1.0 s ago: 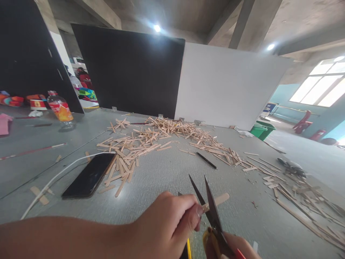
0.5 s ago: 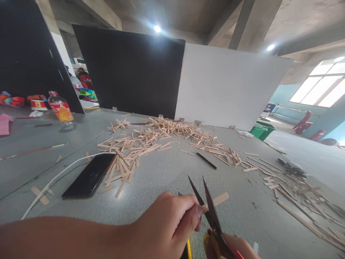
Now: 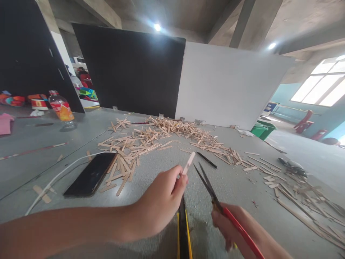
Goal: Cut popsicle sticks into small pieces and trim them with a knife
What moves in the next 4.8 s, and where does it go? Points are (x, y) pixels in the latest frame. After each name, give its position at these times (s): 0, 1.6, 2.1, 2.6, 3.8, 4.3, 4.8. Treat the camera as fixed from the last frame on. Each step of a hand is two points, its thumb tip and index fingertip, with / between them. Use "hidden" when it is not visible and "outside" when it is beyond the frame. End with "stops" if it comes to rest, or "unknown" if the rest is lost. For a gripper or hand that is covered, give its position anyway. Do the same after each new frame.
scissors with red and yellow handles: (217, 203) (248, 200) stops
yellow utility knife: (184, 234) (185, 239) (185, 237) (186, 237) (213, 215) (236, 217) (236, 217)
notched popsicle stick: (188, 165) hidden (173, 160) stops
left hand: (189, 177)/(181, 193) (168, 158)/(165, 155) (149, 153)/(149, 148) (153, 159)/(153, 155) (179, 189)/(178, 193) (209, 223)/(213, 218) (201, 182)/(210, 186)
right hand: (208, 212)/(221, 234) (203, 245)/(183, 238) (202, 244)/(181, 237) (203, 244)/(181, 237) (223, 214)/(207, 203) (215, 203)/(201, 198) (272, 156)/(226, 198)

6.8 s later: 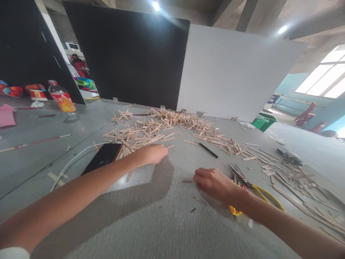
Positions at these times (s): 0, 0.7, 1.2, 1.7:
plain popsicle stick: (189, 181) (167, 151) (178, 156) (190, 162)
right hand: (198, 179)/(199, 183) (171, 158)/(171, 154) (195, 196)/(199, 203) (194, 165)/(195, 166)

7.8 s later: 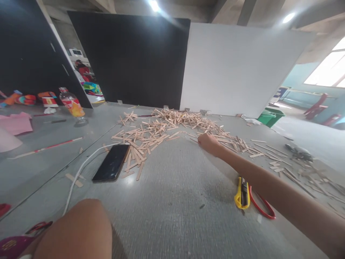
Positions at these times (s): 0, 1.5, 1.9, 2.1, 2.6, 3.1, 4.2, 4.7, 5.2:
black pen: hidden (215, 150) (215, 150) (215, 150) (215, 150) (212, 148) (230, 180) (222, 190) (222, 195)
right hand: (195, 148)/(196, 145) outside/(163, 257) (195, 144)/(196, 142) (196, 150)/(198, 150) (205, 167)/(206, 167) (213, 150)/(212, 146) (204, 181)/(211, 186) (197, 198)/(206, 204) (198, 196)/(207, 206)

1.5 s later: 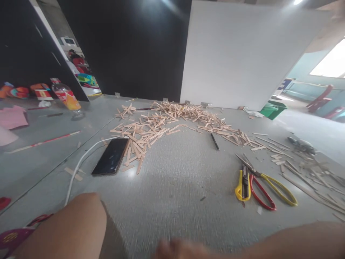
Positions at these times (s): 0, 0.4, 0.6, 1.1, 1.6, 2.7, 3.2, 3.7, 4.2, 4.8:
black pen: (215, 141) (215, 141) (215, 141) (215, 141) (212, 140) (233, 173) (224, 182) (225, 187) (226, 186) (224, 183)
right hand: (161, 252)/(164, 243) (195, 136)/(196, 133) (197, 141)/(198, 142) (206, 159)/(206, 158) (214, 141)/(213, 138) (205, 172)/(212, 178) (198, 189)/(207, 194) (198, 187)/(207, 196) (198, 187)/(212, 197) (198, 185)/(210, 194)

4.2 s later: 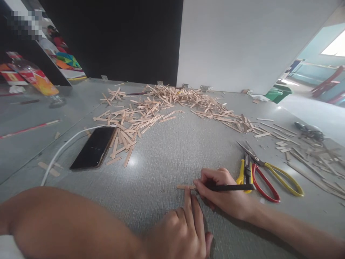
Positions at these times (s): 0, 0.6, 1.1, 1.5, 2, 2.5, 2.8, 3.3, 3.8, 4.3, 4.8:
black pen: (226, 188) (225, 184) (224, 184) (225, 184) (224, 184) (227, 179) (246, 175) (223, 185) stops
right hand: (192, 184)/(207, 194) (191, 181)/(205, 191) (192, 181)/(206, 192) (192, 180)/(205, 191) (191, 181)/(206, 192) (193, 176)/(206, 189) (200, 167)/(213, 181) (190, 181)/(203, 192) stops

